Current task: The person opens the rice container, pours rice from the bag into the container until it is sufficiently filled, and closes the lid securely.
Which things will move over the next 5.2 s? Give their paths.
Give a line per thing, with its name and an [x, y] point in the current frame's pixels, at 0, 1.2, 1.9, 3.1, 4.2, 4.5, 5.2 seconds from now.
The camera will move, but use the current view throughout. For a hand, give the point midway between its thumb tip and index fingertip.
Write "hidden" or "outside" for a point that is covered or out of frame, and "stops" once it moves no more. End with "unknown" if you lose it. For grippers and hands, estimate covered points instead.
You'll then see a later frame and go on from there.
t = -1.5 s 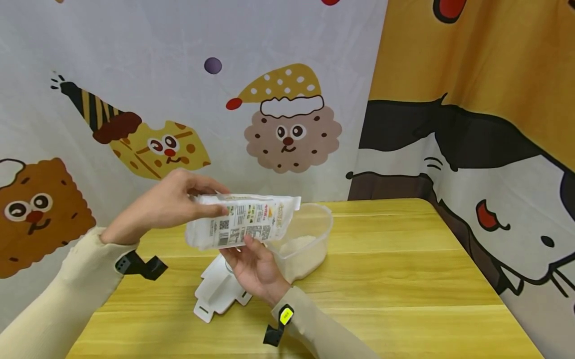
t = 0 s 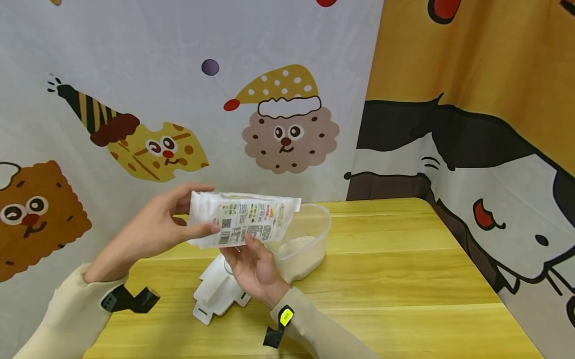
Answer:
white printed rice bag: [243, 218] [251, 212] [251, 211] [269, 207] [280, 200] [279, 199] [293, 190]
left hand: [217, 208] [228, 205] [237, 205] [269, 199] [268, 193] [266, 193] [267, 221]
right hand: [241, 226] [218, 262] [271, 235] [281, 203] [300, 203] [301, 208] [309, 201]

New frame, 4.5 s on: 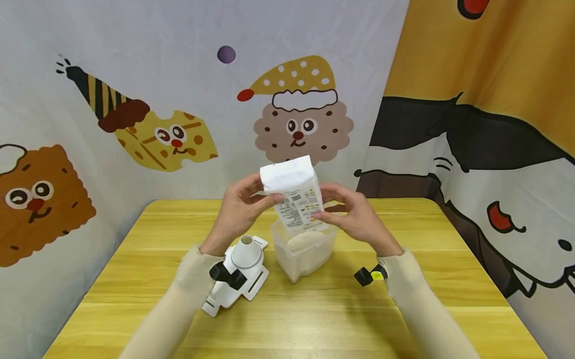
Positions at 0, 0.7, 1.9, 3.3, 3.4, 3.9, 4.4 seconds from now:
white printed rice bag: [295, 194] [307, 186] [350, 171] [380, 233] [380, 238] [380, 246] [379, 250]
left hand: [282, 188] [280, 217] [293, 248] stops
right hand: [316, 204] [324, 198] [363, 182] [396, 228] [395, 231] [395, 240] [396, 243]

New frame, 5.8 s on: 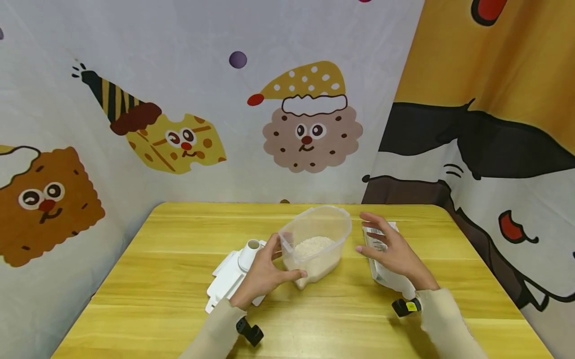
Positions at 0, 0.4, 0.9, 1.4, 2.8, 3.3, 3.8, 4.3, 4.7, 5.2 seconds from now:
white container lid with spout: [235, 275] [235, 275] [235, 275] [235, 275] [235, 275] [247, 276] [247, 274] [240, 259] [233, 246] [237, 233]
left hand: [301, 256] [301, 256] [301, 256] [297, 253] [238, 277] [235, 283] [230, 285] [224, 267] [217, 254] [218, 240]
right hand: [361, 231] [349, 228] [341, 232] stops

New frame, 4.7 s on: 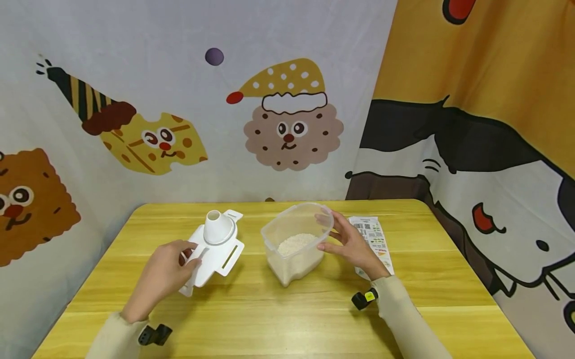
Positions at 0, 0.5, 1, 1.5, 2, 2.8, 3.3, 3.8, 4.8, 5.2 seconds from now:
white container lid with spout: [212, 248] [215, 235] [227, 223] [248, 217] [275, 219] [302, 226] [307, 229] [309, 230] [305, 231] [303, 231]
left hand: [198, 256] [199, 242] [210, 231] [231, 224] [257, 221] [281, 226] [284, 229] [289, 231] [293, 232] [291, 237]

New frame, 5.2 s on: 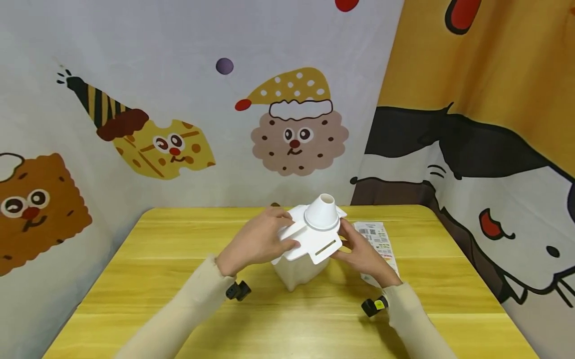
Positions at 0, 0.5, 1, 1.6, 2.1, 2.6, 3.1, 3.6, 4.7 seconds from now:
right hand: [329, 234] [340, 237] [341, 241] [324, 255] [319, 253] [318, 253] [317, 252] [317, 250] [326, 216]

